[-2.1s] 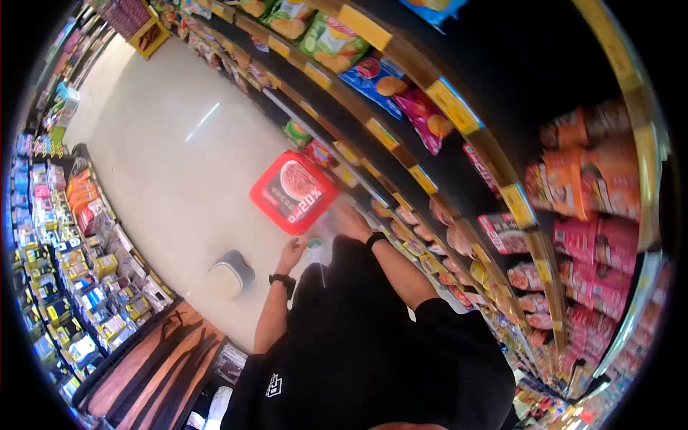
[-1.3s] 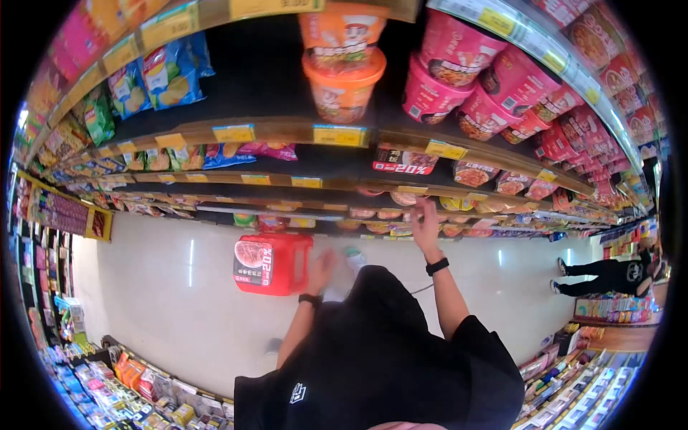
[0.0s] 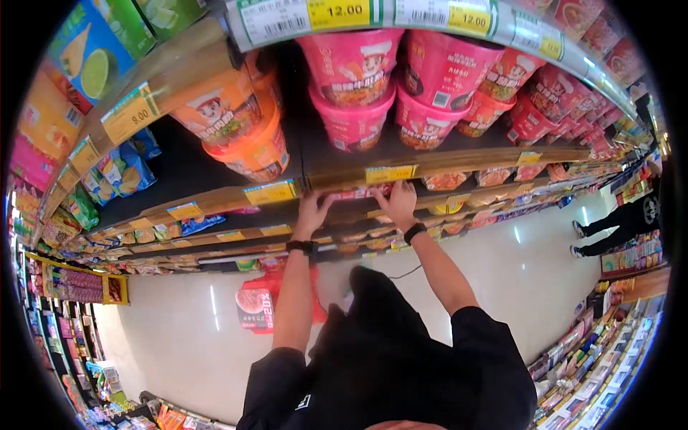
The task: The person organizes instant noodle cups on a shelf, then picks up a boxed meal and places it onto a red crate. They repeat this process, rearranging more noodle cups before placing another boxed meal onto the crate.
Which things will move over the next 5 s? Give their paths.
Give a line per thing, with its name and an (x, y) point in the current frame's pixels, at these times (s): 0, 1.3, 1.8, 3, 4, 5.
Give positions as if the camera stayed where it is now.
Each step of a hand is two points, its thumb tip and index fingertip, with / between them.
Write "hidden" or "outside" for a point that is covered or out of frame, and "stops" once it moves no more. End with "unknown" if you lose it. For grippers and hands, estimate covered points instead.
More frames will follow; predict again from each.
dark boxed chicken rice meal with red trim: (355, 192) (356, 193) (360, 193) (360, 193) (359, 193) (368, 196)

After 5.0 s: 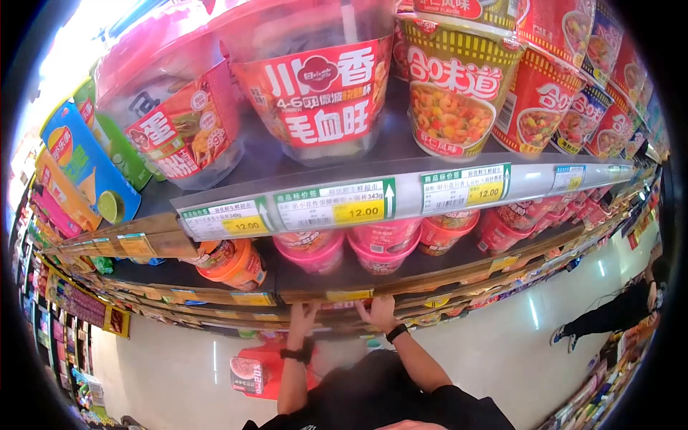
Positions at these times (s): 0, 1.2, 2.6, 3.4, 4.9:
dark boxed chicken rice meal with red trim: (339, 304) (294, 324) (231, 375) stops
left hand: (318, 303)/(313, 293) (288, 338)/(281, 328) (246, 390)/(241, 394) (282, 300)/(265, 288) (276, 285)/(275, 276)
right hand: (357, 302)/(369, 296) (338, 316)/(339, 303) (257, 369)/(254, 353) (311, 285)/(315, 279) (297, 270)/(307, 259)

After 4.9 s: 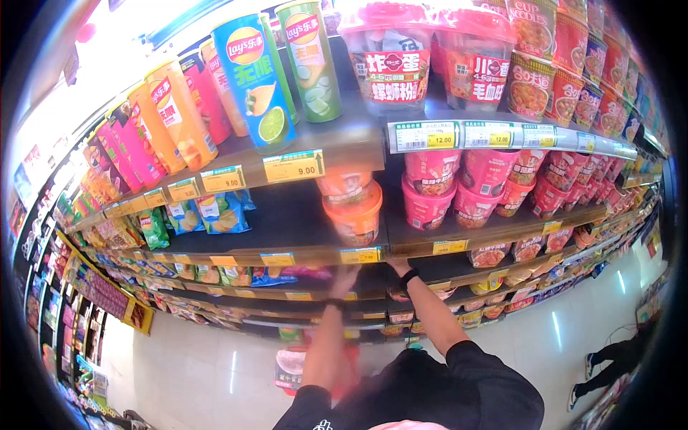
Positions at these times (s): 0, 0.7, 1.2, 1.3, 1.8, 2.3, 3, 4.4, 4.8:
right hand: (376, 250)/(383, 243) (389, 269)/(402, 257) (386, 271)/(401, 260) (386, 271)/(401, 260) (385, 272)/(401, 262) (388, 270)/(400, 263) (385, 272)/(393, 269) (385, 272)/(399, 265) (385, 271)/(400, 263)

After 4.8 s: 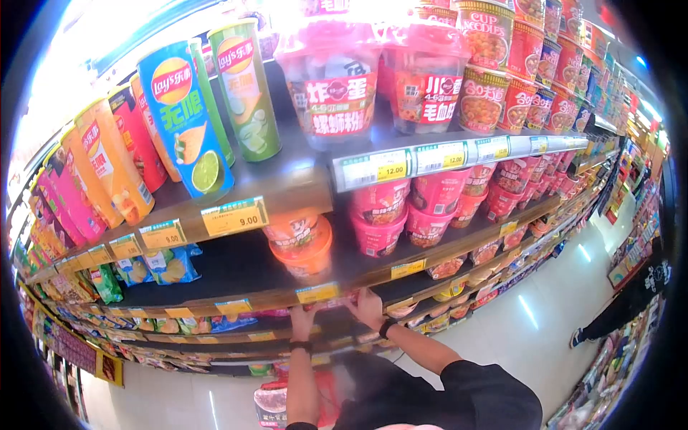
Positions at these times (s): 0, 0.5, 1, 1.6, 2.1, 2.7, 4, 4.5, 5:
dark boxed chicken rice meal with red trim: (330, 302) (328, 303) (325, 302) (328, 304) (327, 304) (319, 320) (269, 407) stops
left hand: (321, 305)/(308, 298) (320, 303)/(310, 300) (321, 303)/(310, 300) (321, 303)/(307, 300) (320, 304)/(307, 300) (322, 340)/(306, 330) (281, 420)/(280, 418) (282, 423)/(281, 428) (300, 382)/(296, 388)
right hand: (344, 300)/(358, 289) (343, 301)/(358, 292) (344, 299)/(355, 290) (344, 299)/(356, 292) (346, 301)/(359, 291) (342, 318)/(346, 302) (283, 394)/(274, 384) (290, 390)/(278, 381) (343, 344)/(338, 342)

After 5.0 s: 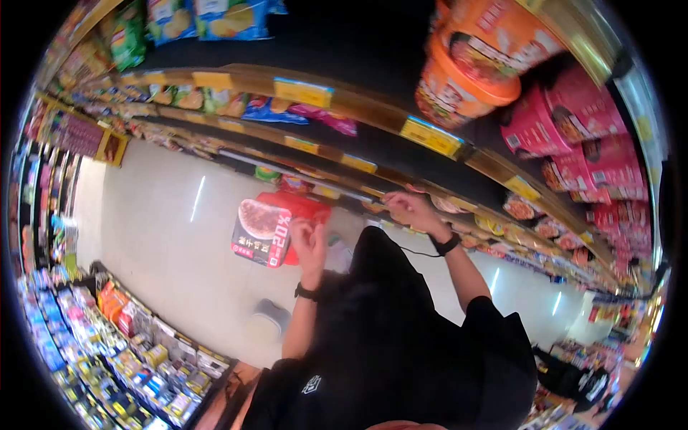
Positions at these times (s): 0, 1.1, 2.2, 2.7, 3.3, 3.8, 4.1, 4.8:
dark boxed shredded pork rice meal: hidden hidden (440, 170) hidden hidden (456, 180) (436, 194) (340, 247)
left hand: (319, 226)/(312, 232) (428, 147)/(421, 137) (412, 151)/(405, 143) (401, 147)/(398, 139) (408, 145)/(403, 140) (434, 166)/(426, 156) (402, 205)/(395, 192) (328, 265)/(320, 254)
right hand: (391, 207)/(387, 201) (476, 174)/(479, 164) (468, 182)/(474, 179) (471, 180)/(478, 176) (465, 181)/(468, 184) (483, 181)/(479, 178) (467, 209)/(467, 202) (375, 240)/(372, 233)

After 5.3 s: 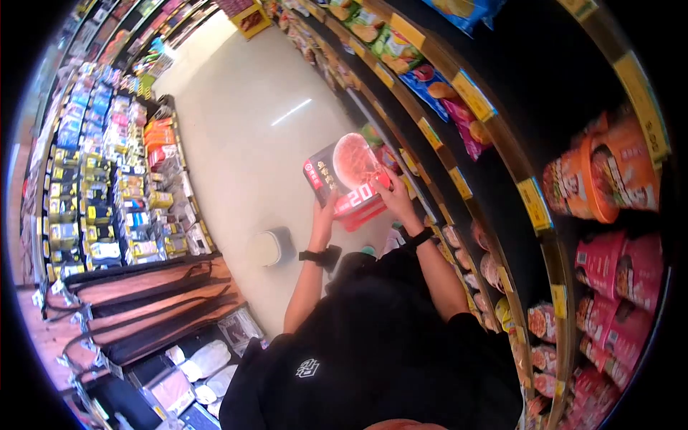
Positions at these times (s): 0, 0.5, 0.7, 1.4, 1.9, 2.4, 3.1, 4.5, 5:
dark boxed shredded pork rice meal: (344, 175) (344, 175) (342, 178) (343, 172) (362, 171) (401, 178) (461, 248) hidden hidden
left hand: (333, 193)/(334, 187) (315, 196)/(324, 186) (310, 201)/(317, 191) (334, 197)/(340, 195) (352, 199)/(354, 192) (375, 200)/(372, 194) (432, 255)/(436, 237) (506, 241)/(504, 232) (505, 228)/(504, 222)
right hand: (374, 181)/(378, 166) (368, 171)/(372, 159) (370, 172)/(372, 162) (372, 173)/(371, 160) (391, 183)/(397, 157) (422, 203)/(428, 176) (465, 281)/(482, 261) (528, 289)/(531, 285) (529, 286)/(539, 294)

